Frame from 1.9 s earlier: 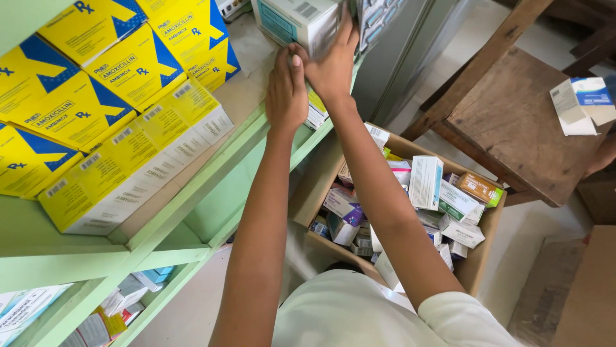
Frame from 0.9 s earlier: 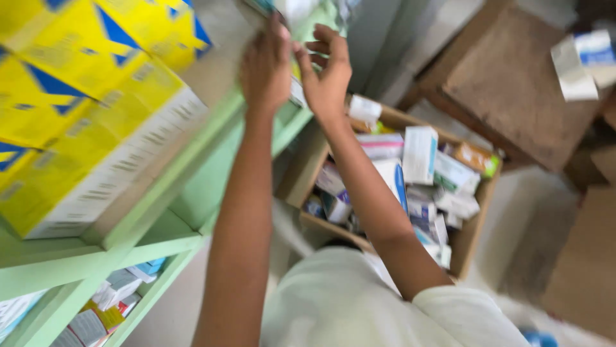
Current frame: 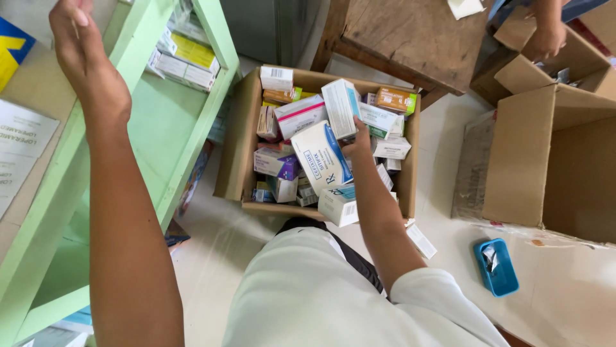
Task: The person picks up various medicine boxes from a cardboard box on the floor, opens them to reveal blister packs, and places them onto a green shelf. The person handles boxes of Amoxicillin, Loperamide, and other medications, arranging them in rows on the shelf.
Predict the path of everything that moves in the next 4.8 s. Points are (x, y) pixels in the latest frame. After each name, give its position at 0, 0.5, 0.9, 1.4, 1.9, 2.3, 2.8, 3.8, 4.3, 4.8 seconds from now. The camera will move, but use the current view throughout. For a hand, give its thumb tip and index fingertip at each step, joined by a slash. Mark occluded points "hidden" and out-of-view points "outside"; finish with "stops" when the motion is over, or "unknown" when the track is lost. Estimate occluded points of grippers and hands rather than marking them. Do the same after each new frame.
white and teal omeprazole box: (342, 109) (317, 88) (145, 151) outside outside outside outside outside outside outside
left hand: (79, 16)/(88, 9) (189, 95)/(181, 86) (111, 231)/(79, 210) outside outside outside outside/(22, 332) (134, 344)/outside outside outside
right hand: (356, 114)/(349, 116) (351, 109)/(331, 103) (238, 147)/(209, 118) (146, 214)/(99, 175) (133, 248)/(93, 171) (125, 257)/(91, 173) (163, 183)/(131, 179) (156, 212)/(128, 245) (147, 231)/(118, 231) (126, 255)/(97, 271)

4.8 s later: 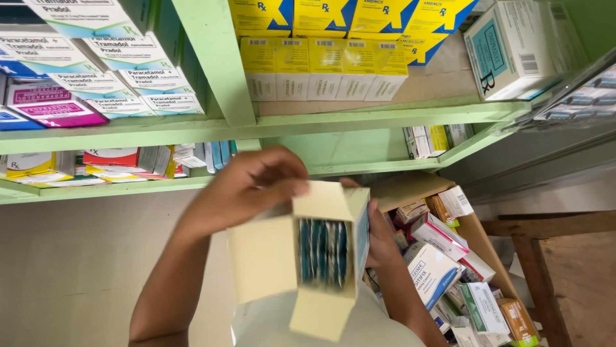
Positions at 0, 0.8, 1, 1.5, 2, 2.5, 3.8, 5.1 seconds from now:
white and teal omeprazole box: (325, 249) (324, 218) (329, 214) (341, 218) (339, 216) (339, 214) (320, 218) (337, 212)
left hand: (303, 191)/(303, 185) (289, 194)/(269, 179) (306, 197)/(293, 206) (313, 211)/(321, 199) (310, 206)/(328, 195) (309, 197)/(337, 192) (317, 211)/(316, 183) (348, 247)/(355, 189)
right hand: (376, 199)/(339, 183) (386, 192)/(363, 174) (387, 187)/(361, 172) (383, 184)/(352, 173) (383, 185)/(354, 170) (383, 186)/(354, 170) (316, 276)/(339, 191) (322, 237)/(365, 182)

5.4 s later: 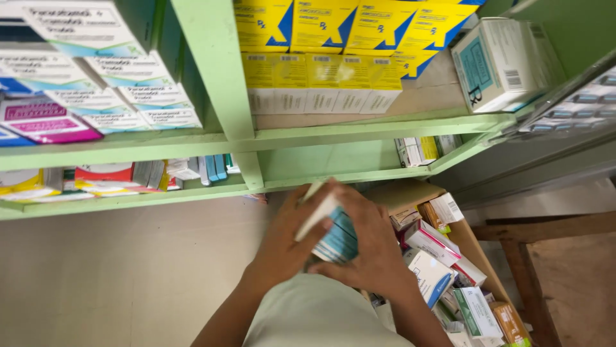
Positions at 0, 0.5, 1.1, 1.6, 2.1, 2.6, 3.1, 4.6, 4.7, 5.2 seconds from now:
white and teal omeprazole box: (329, 227) (400, 185) (456, 67) (439, 66) (439, 66) (439, 66) (439, 66) (439, 66) hidden hidden
white and blue cefixime box: (430, 280) (430, 280) (430, 280) (430, 280) (430, 280) (430, 280) (538, 301) (486, 271) (488, 273) (473, 296)
left hand: (330, 224)/(330, 183) (332, 189)/(334, 164) (324, 198)/(329, 185) (312, 211)/(316, 200) (376, 190)/(385, 174) (456, 117)/(481, 92) (437, 118)/(463, 95) (338, 257)/(333, 235) (333, 256)/(330, 234) (320, 258)/(316, 238)
right hand: (315, 268)/(340, 191) (409, 222)/(463, 180) (439, 97)/(503, 80) (423, 102)/(458, 96) (390, 235)/(413, 228) (395, 290)/(416, 289) (401, 295)/(425, 292) (420, 280)/(490, 289) (429, 283)/(500, 291) (426, 293)/(475, 295)

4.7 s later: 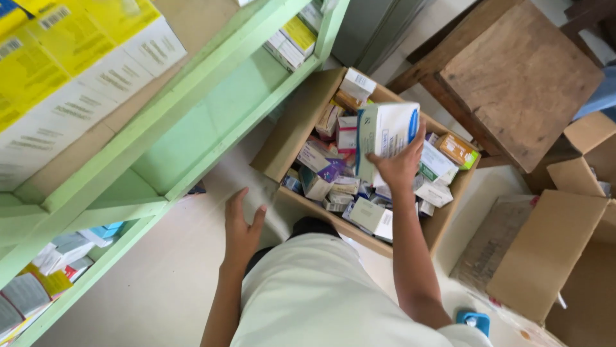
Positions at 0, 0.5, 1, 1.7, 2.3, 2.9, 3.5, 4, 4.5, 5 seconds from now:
white and blue cefixime box: (387, 141) (399, 159) (373, 170) stops
navy and white rosuvastatin box: hidden hidden hidden hidden hidden hidden (388, 203) (336, 186) (217, 214) (195, 220)
white box with green stripe: (436, 163) (436, 163) (436, 163) (436, 163) (431, 156) (412, 153) stops
left hand: (263, 207)/(247, 189) (256, 216)/(240, 200) (253, 226)/(238, 210) (252, 234)/(240, 222) (259, 228)/(250, 218) (258, 226)/(250, 217) (256, 225)/(249, 215) (289, 219)/(286, 195) (180, 254)/(171, 214) (161, 251)/(146, 219)
right hand: (367, 157)/(427, 122) (373, 163)/(412, 136) (316, 138)/(326, 102) (351, 125)/(372, 118) (420, 173)/(457, 168) (397, 255)/(416, 234) (394, 199)/(399, 180) (358, 203)/(352, 164) (261, 222)/(236, 173) (239, 225)/(222, 180)

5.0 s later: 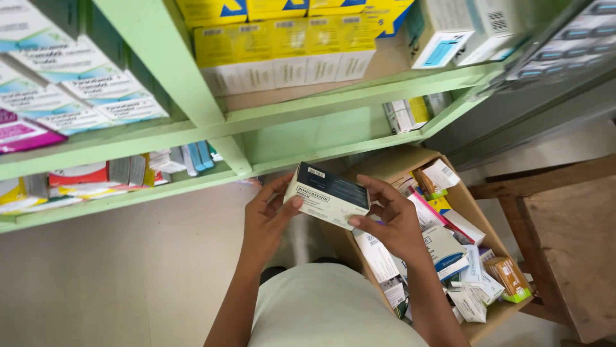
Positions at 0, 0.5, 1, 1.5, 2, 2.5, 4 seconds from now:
navy and white rosuvastatin box: (327, 196) (420, 65) (415, 63) (401, 54) (398, 50) (406, 47) (390, 45)
left hand: (300, 199)/(297, 174) (351, 165)/(359, 150) (337, 175)/(344, 166) (331, 180)/(338, 172) (383, 140)/(388, 128) (376, 63)/(387, 37) (363, 58)/(390, 41)
right hand: (351, 219)/(359, 181) (422, 101)/(456, 83) (415, 88)/(456, 69) (418, 75)/(438, 48) (407, 79)/(437, 34) (435, 64)/(428, 19) (420, 62)/(415, 18)

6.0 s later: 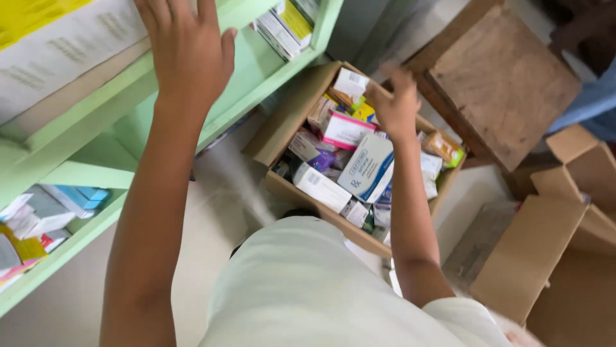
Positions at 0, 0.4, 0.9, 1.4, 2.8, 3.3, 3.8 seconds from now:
white and blue cefixime box: (370, 168) (373, 159) (366, 152) stops
white and pink omeprazole box: (347, 131) (347, 131) (341, 118) (333, 98) (188, 188) (181, 211) (148, 235)
right hand: (367, 86)/(381, 68) (354, 180)/(362, 164) (338, 141)/(340, 101) (331, 108)/(355, 83) (259, 155)/(254, 139) (233, 182)/(226, 137) (219, 195)/(214, 156)

